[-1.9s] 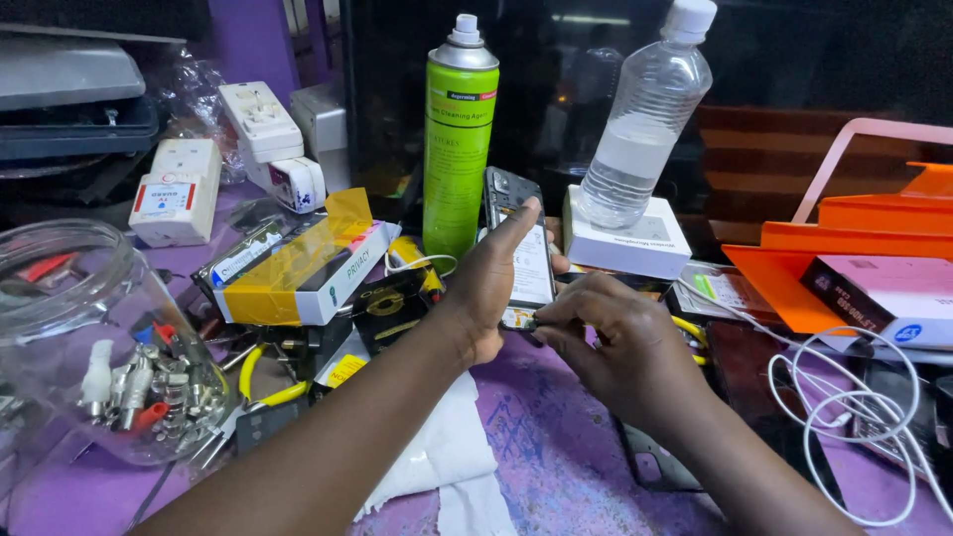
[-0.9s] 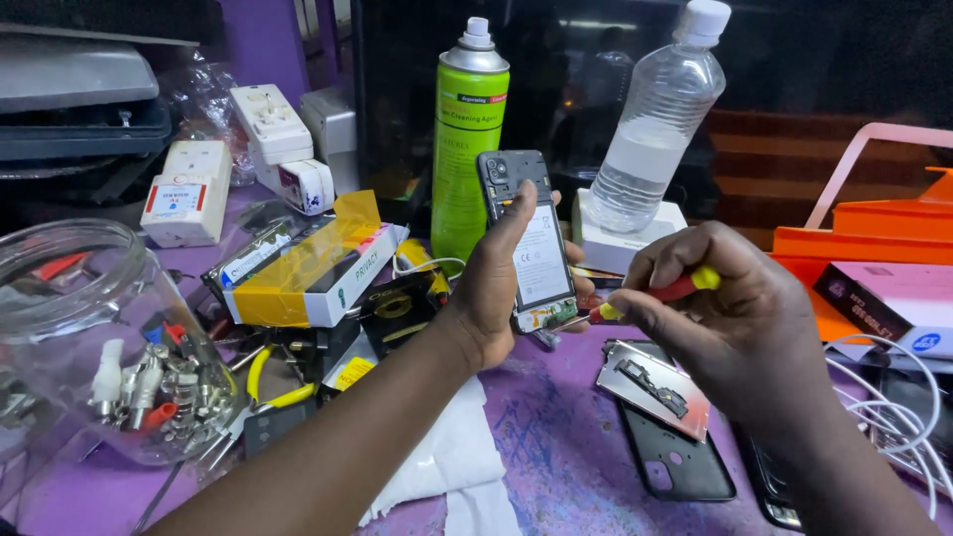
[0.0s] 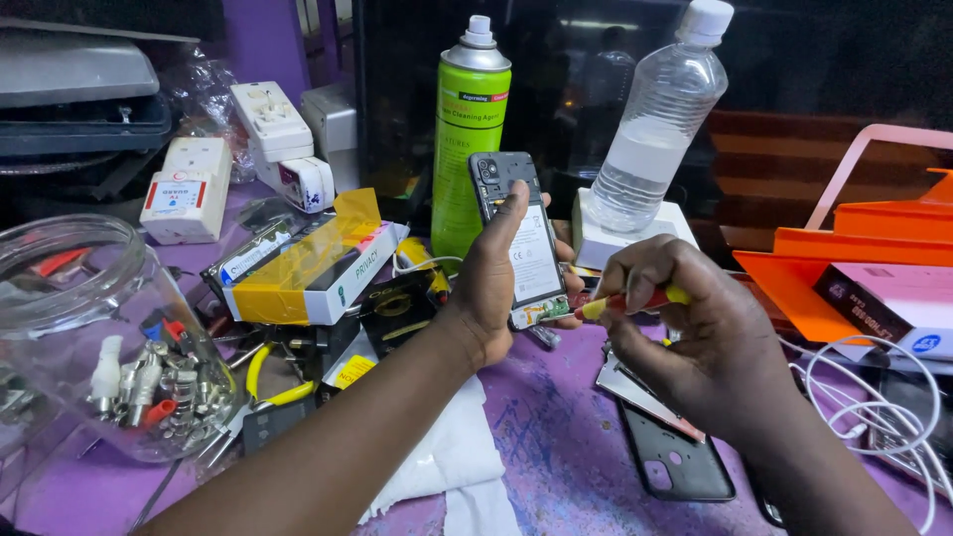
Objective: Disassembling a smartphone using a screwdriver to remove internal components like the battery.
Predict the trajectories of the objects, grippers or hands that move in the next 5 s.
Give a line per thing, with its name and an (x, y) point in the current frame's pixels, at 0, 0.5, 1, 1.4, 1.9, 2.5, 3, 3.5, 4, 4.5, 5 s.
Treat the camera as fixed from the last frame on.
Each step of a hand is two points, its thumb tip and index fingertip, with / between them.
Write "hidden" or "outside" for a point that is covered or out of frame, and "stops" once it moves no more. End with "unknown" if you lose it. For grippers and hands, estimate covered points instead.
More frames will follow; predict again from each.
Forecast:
red and yellow screwdriver: (628, 302) (608, 306) (610, 307) (612, 303) (653, 326) (598, 339) (588, 331) (682, 312) (633, 290) (630, 289) (615, 292)
left hand: (516, 186)/(558, 199) (509, 189)/(545, 206) (509, 189)/(541, 204) (512, 195)/(547, 206) (515, 194)/(545, 207) (538, 204)/(563, 260) (546, 206)/(567, 274) (541, 200)/(568, 262) (516, 192)/(553, 206) (510, 190)/(551, 205) (509, 191)/(543, 200)
right hand: (603, 318)/(638, 312) (585, 331)/(604, 303) (614, 288)/(601, 292) (605, 304)/(608, 299) (673, 271)/(664, 298) (552, 342)/(546, 337) (560, 332)/(562, 343) (684, 246)/(651, 243) (612, 298)/(641, 288) (610, 296)/(636, 289) (609, 310)/(614, 298)

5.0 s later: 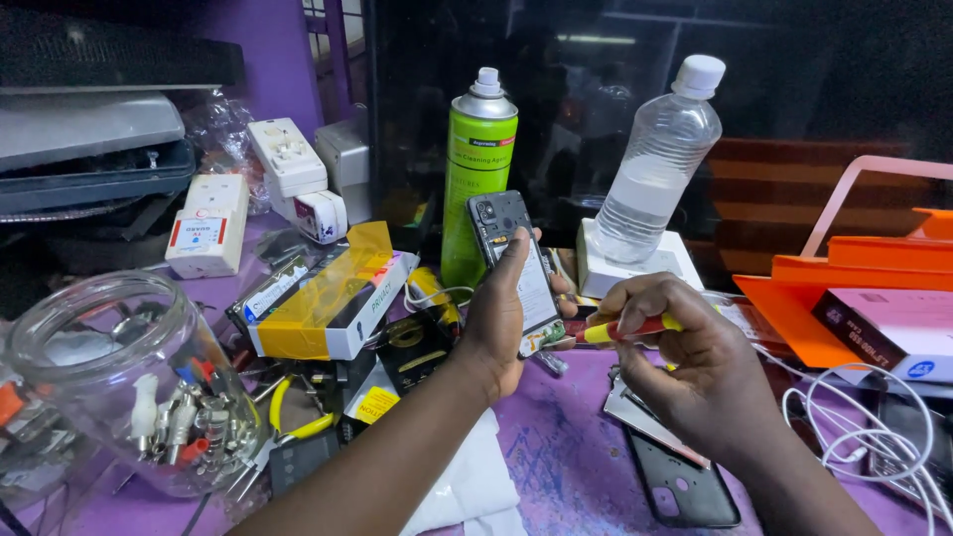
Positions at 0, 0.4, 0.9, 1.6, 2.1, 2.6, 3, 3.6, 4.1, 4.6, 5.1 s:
opened black smartphone: (520, 272) (518, 271) (518, 272) (554, 310) (566, 338) (558, 300) (523, 264) (523, 265) (521, 266) stops
red and yellow screwdriver: (619, 329) (618, 333) (637, 329) (638, 346) (636, 346) (668, 317) (660, 325) (649, 327) (627, 333) (613, 336) (612, 336)
small green circuit board: (546, 337) (544, 336) (546, 335) (531, 384) (542, 408) (541, 373) (549, 332) (549, 331) (547, 332) stops
left hand: (517, 231)/(548, 234) (518, 232)/(546, 235) (515, 231)/(546, 234) (596, 308)/(593, 340) (613, 342)/(599, 371) (601, 287)/(600, 324) (526, 219)/(574, 255) (523, 219)/(574, 253) (528, 224)/(570, 257) (518, 226)/(553, 256) (520, 226)/(555, 259)
right hand: (614, 346)/(619, 335) (619, 328)/(616, 333) (643, 329)/(641, 327) (635, 340)/(627, 335) (628, 342)/(625, 335) (672, 314)/(673, 314) (639, 326)/(666, 325) (630, 327)/(657, 324) (612, 349)/(632, 343) (615, 330)/(606, 330) (618, 325)/(613, 334)

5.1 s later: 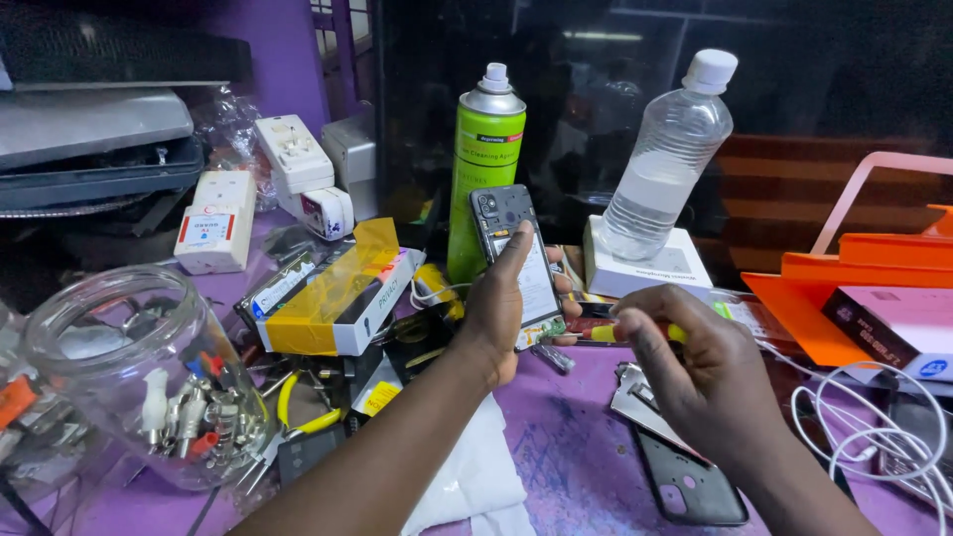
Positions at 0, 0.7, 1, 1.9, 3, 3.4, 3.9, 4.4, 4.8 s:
opened black smartphone: (520, 265) (521, 265) (532, 272) (544, 285) (528, 269) stops
red and yellow screwdriver: (618, 332) (652, 343) (628, 348) (600, 359) (648, 324) (643, 326) stops
small green circuit board: (546, 329) (549, 330) (560, 339) (555, 360) (558, 333) stops
left hand: (525, 222)/(560, 255) (523, 219)/(565, 251) (540, 226)/(577, 263) (558, 241)/(586, 295) (524, 221)/(574, 250) stops
right hand: (624, 321)/(619, 330) (683, 320)/(666, 330) (590, 357)/(581, 357) (582, 374)/(581, 380) (622, 332)/(658, 320) (619, 334)/(656, 322) (619, 334)/(655, 322) (639, 328)/(636, 319) (641, 323)/(638, 325)

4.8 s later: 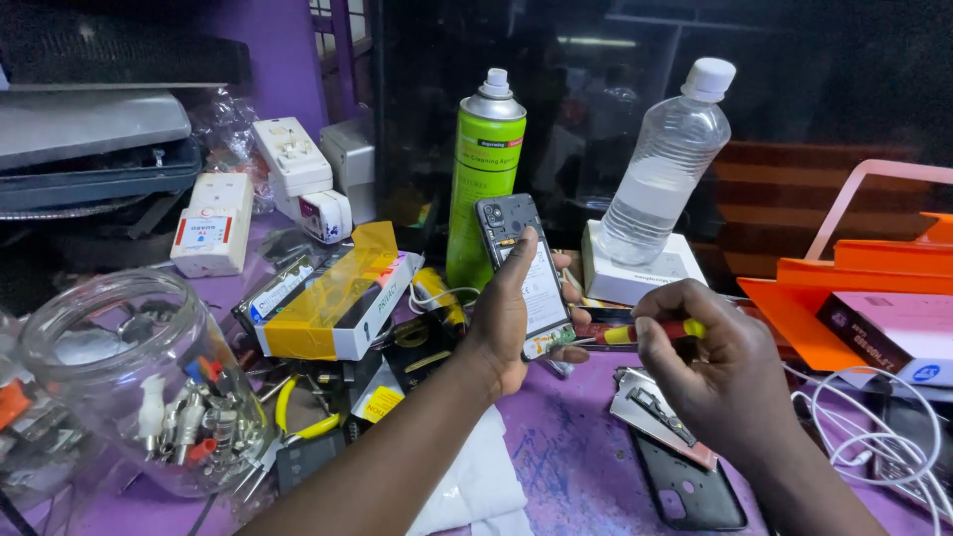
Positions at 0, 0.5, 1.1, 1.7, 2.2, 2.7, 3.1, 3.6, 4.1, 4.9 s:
opened black smartphone: (529, 275) (534, 275) (545, 285) (545, 286) (548, 287) (542, 285) (539, 276) (541, 273) (548, 276) (549, 279)
red and yellow screwdriver: (640, 332) (661, 385) (610, 361) (610, 361) (605, 364) (623, 357) (626, 379) (609, 395) (675, 361) (679, 389)
small green circuit board: (554, 339) (559, 342) (560, 358) (560, 360) (560, 364) (513, 418) stops
left hand: (528, 230)/(571, 260) (539, 233)/(577, 262) (554, 243)/(594, 277) (559, 245)/(594, 283) (562, 246)/(593, 291) (551, 241)/(585, 280) (557, 241)/(580, 270) (560, 240)/(581, 271) (566, 243)/(588, 277) (565, 245)/(587, 278)
right hand: (641, 328)/(638, 330) (662, 298)/(644, 346) (571, 372)/(571, 375) (577, 373)/(574, 373) (582, 380)/(580, 380) (590, 371)/(596, 374) (601, 405)/(606, 405) (594, 420)/(588, 421) (650, 384)/(652, 392) (658, 423)/(652, 425)

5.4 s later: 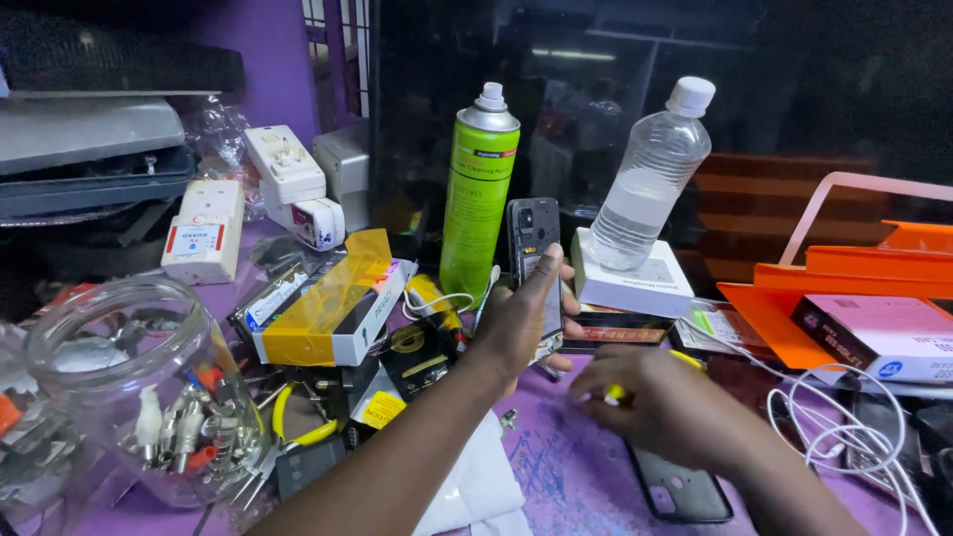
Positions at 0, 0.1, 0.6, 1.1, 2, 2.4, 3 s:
opened black smartphone: (536, 277) (533, 274) (529, 272) (550, 285) (567, 294) (563, 301) (564, 309)
red and yellow screwdriver: (615, 393) (573, 413) (583, 405) (695, 381) (651, 322) (650, 320) (668, 304)
small green circuit board: (508, 420) (508, 420) (543, 416) (578, 408) (649, 393) stops
left hand: (555, 247)/(577, 277) (551, 246)/(573, 273) (546, 242)/(569, 268) (557, 249)/(596, 274) (564, 251)/(590, 283) (602, 308)/(602, 286) (595, 304)/(601, 292)
right hand: (578, 406)/(567, 403) (544, 423)/(512, 405) (564, 422)/(562, 421) (673, 404)/(664, 403) (607, 323)/(604, 310) (603, 330)/(602, 320) (637, 293)/(618, 294)

